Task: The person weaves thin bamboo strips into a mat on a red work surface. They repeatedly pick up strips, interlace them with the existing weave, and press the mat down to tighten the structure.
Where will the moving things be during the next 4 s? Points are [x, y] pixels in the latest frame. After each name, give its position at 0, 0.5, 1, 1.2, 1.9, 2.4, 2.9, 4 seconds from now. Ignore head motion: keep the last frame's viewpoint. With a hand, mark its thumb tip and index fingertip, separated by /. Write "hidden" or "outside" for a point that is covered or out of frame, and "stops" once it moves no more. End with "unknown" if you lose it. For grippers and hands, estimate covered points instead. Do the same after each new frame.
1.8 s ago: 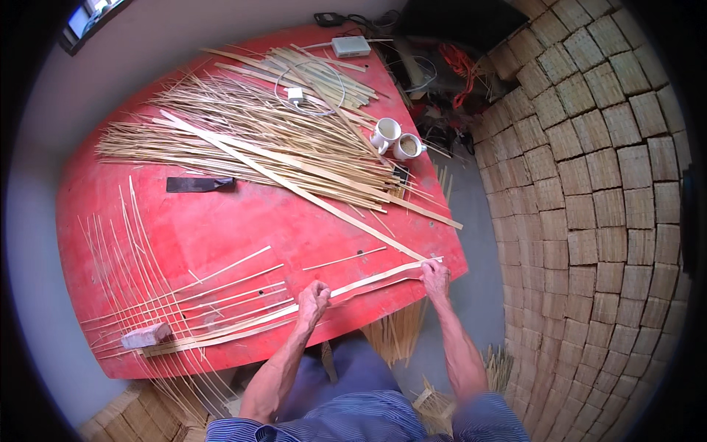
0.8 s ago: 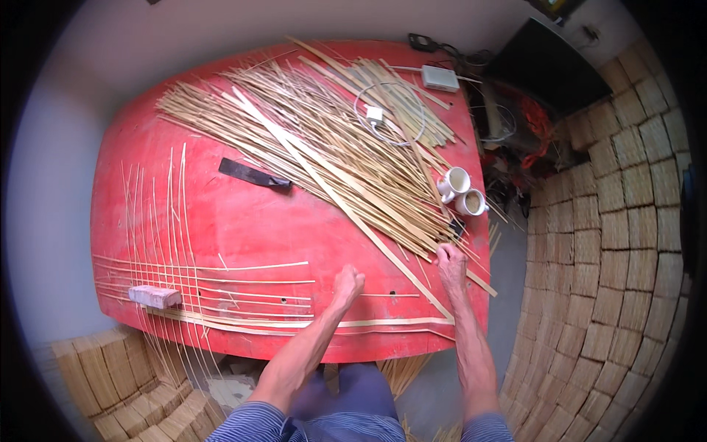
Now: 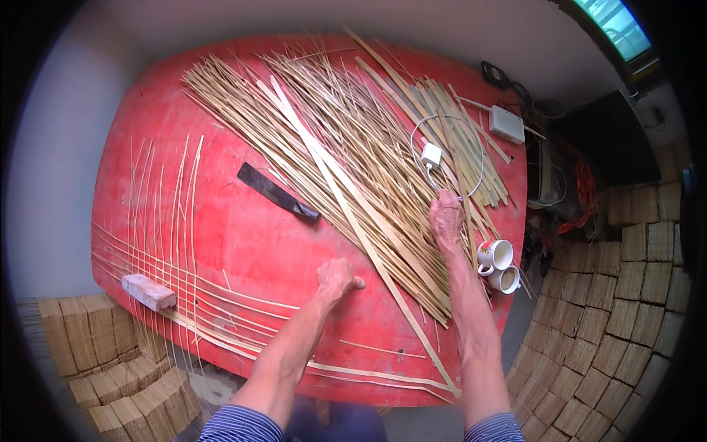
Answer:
thin bamboo strip: [455, 177] [455, 177] [428, 142] [455, 132] [409, 183] [356, 267] [239, 338] [251, 336]
left hand: [362, 285]/[346, 279] [366, 287]/[346, 281] [364, 291]/[346, 284] [366, 289]/[349, 281] [365, 284]/[352, 276] [269, 327]/[290, 318] [169, 360]/[174, 356] [164, 331]/[167, 332]
right hand: [437, 198]/[441, 196] [409, 126]/[407, 125] [388, 81]/[386, 83] [368, 24]/[368, 26] [425, 54]/[420, 62] [320, 222]/[318, 226] [166, 321]/[167, 322] [176, 312]/[175, 315]

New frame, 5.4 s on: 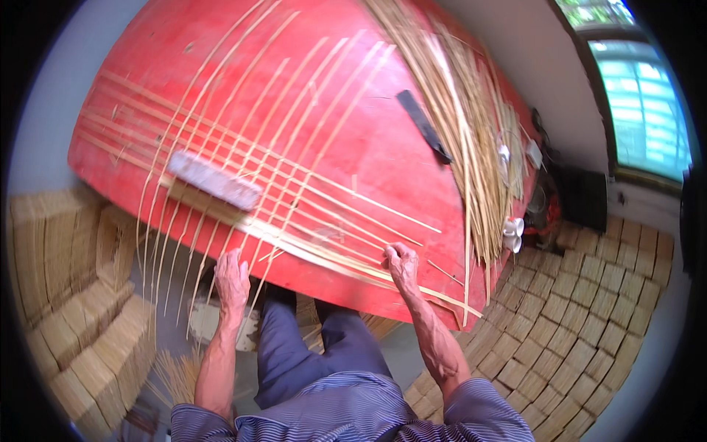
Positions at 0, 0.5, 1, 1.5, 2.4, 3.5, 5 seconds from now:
long wide pale bamboo strip: [465, 177] [465, 177] [465, 177] [468, 186] [450, 286] [400, 246] [348, 309]
left hand: [245, 264]/[239, 251] [318, 274]/[317, 259] [345, 273]/[345, 262] [334, 279]/[334, 268] [439, 203]/[429, 202] [392, 240]/[389, 241] [264, 311]/[258, 308]
right hand: [390, 246]/[387, 251] [467, 224]/[464, 224] [439, 291]/[438, 292] [458, 238]/[461, 237] [437, 325]/[440, 319] [440, 327]/[440, 328] [314, 300]/[320, 306]

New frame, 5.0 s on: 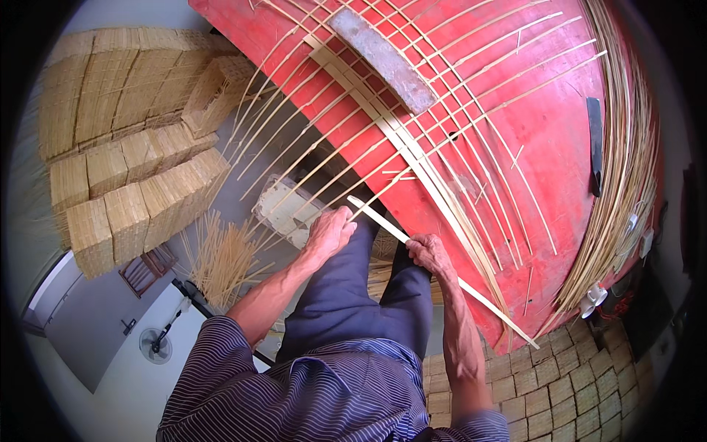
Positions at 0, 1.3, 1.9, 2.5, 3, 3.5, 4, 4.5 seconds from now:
long wide pale bamboo strip: [455, 278] [422, 247] [411, 239] [412, 215] [414, 214] [410, 215] stops
left hand: [354, 225]/[347, 218] [302, 161]/[303, 161] [300, 161]/[298, 166] [280, 119]/[283, 116] [291, 128]/[293, 130] [290, 112]/[292, 116] stops
right hand: [410, 242]/[410, 250] [368, 213]/[369, 224] [378, 218]/[382, 220] [421, 226]/[421, 233] [420, 223]/[419, 230] [418, 226]/[419, 228] [414, 231]/[417, 234] [419, 233]/[418, 227]

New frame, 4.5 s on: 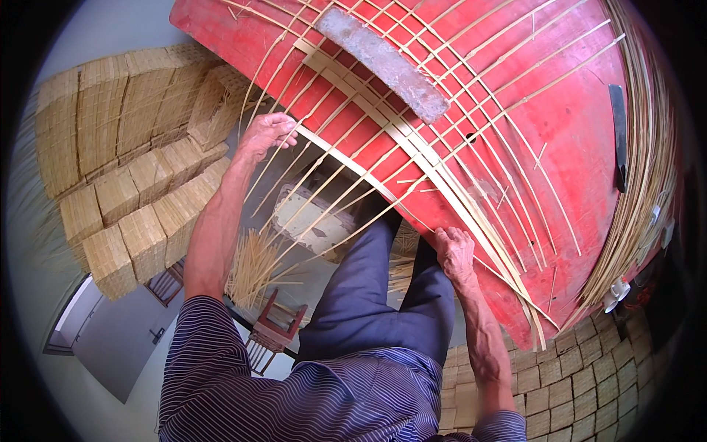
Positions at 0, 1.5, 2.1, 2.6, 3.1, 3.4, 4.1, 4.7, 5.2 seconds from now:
long wide pale bamboo strip: [429, 229] [429, 224] [421, 202] [425, 196] [426, 186] [426, 187] [431, 188] [446, 176] [451, 209]
left hand: [294, 123]/[295, 127] [295, 121]/[297, 123] [300, 110]/[302, 110] [309, 96]/[305, 95] [305, 91]/[305, 88] [309, 89]/[306, 78] [361, 118]/[376, 104] [357, 111]/[376, 102] [410, 177]/[404, 168]
right hand: [440, 240]/[439, 233] [420, 165]/[421, 165] [397, 176]/[402, 169] [404, 170]/[405, 164] [410, 169]/[408, 158] [410, 168]/[407, 158] [405, 161]/[411, 150] [408, 154]/[411, 147] [457, 238]/[466, 225]

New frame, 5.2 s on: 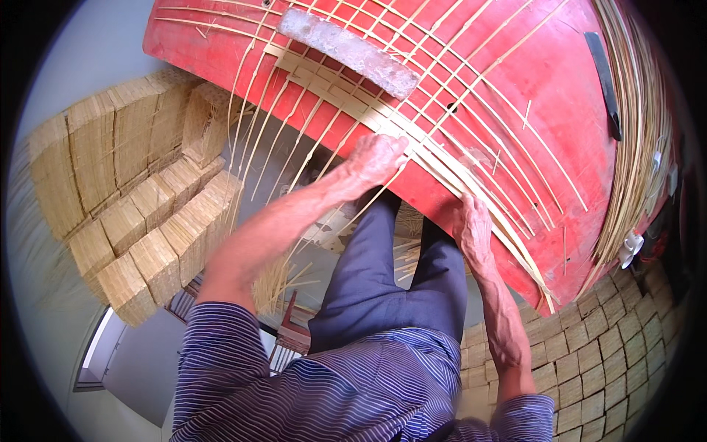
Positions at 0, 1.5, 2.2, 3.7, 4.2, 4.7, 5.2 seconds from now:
long wide pale bamboo strip: [447, 182] [452, 183] [452, 195] [468, 203] [464, 198] [459, 196] [481, 223]
left hand: [401, 156]/[393, 149] [406, 149]/[401, 141] [407, 150]/[400, 145] [457, 193]/[452, 186] [456, 193]/[453, 185] [456, 182]/[447, 183] [448, 189]/[442, 179]
right hand: [459, 210]/[466, 196] [410, 167]/[406, 176] [471, 213]/[474, 218] [478, 212]/[479, 215] [468, 209]/[462, 215] [454, 199]/[453, 211] [524, 284]/[523, 285]

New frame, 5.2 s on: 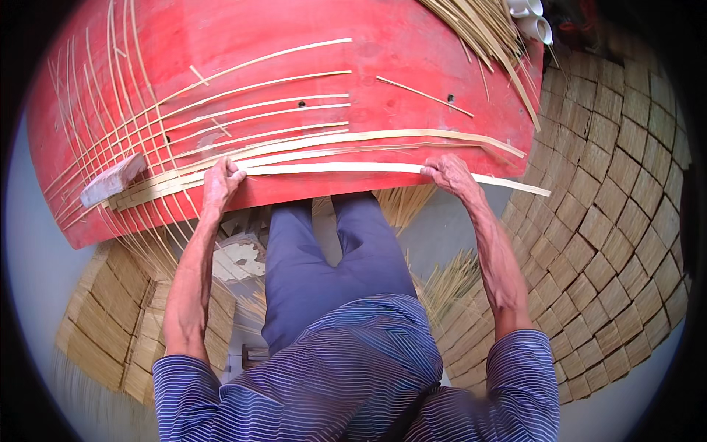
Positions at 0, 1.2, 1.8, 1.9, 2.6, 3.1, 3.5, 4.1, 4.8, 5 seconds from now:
long wide pale bamboo strip: [293, 168] [297, 163] [300, 162] [301, 161] [321, 161] [320, 161] [320, 161] [295, 163] stops
left hand: [246, 172]/[233, 172] [250, 172]/[228, 173] [248, 171]/[227, 173] [246, 171]/[226, 173] [242, 173]/[222, 175] [244, 173]/[223, 175] [246, 173]/[224, 177] [248, 178]/[228, 180] [261, 170]/[242, 169] [260, 165]/[246, 163]
right hand: [423, 171]/[429, 172] [425, 157]/[428, 157] [422, 158]/[425, 158] [435, 160]/[440, 163] [477, 158]/[479, 160] [478, 157]/[479, 159] [472, 155]/[472, 157] [514, 108]/[520, 99] [587, 100]/[585, 97] [630, 144]/[623, 141]

